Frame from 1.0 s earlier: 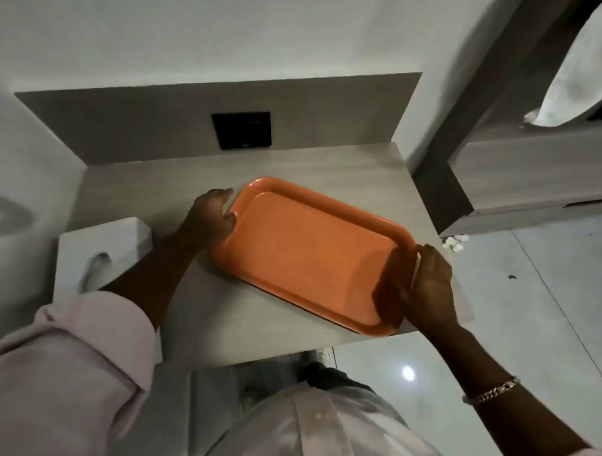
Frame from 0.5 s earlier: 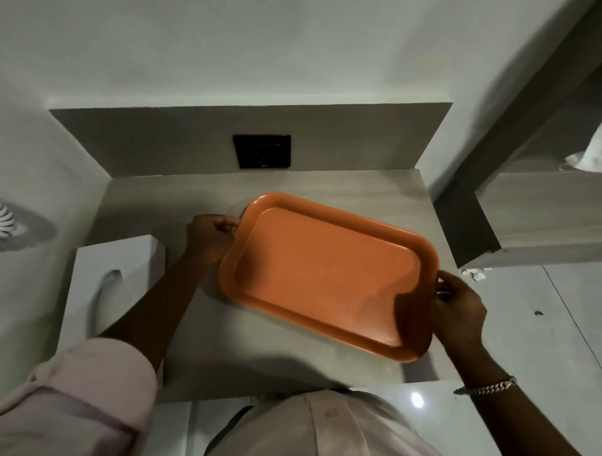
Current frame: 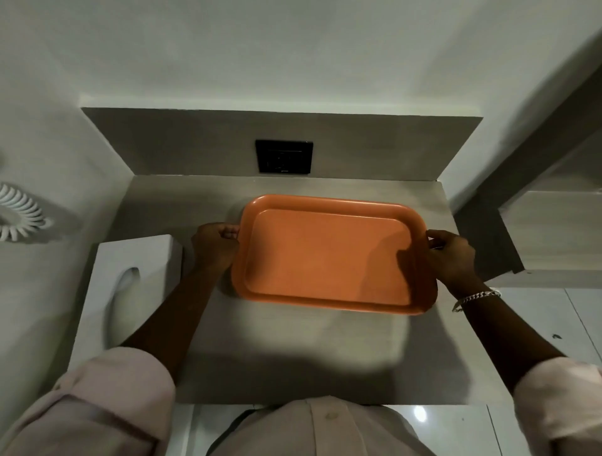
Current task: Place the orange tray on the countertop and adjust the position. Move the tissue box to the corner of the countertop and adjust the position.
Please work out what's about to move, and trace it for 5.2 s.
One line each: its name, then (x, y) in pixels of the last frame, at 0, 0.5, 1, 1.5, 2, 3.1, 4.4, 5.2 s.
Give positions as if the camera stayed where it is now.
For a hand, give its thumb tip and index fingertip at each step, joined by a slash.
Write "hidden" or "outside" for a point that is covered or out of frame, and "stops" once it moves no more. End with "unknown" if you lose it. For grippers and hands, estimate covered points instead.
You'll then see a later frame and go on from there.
orange tray: (334, 254) (332, 256) (331, 253) (326, 233) (325, 223) (345, 215) stops
white tissue box: (127, 308) (127, 308) (127, 308) (127, 308) (127, 308) (111, 318) (89, 272) (101, 212)
left hand: (234, 241)/(239, 231) (257, 241)/(246, 219) (315, 331)/(303, 287) (315, 300)/(301, 259) (307, 286)/(296, 247) (173, 333)/(83, 320) (155, 351)/(114, 314) (155, 290)/(122, 253)
right hand: (418, 243)/(418, 237) (400, 236)/(420, 217) (331, 338)/(347, 296) (326, 305)/(343, 265) (321, 289)/(338, 253) (202, 351)/(196, 307) (155, 319)/(134, 283) (156, 247)/(138, 224)

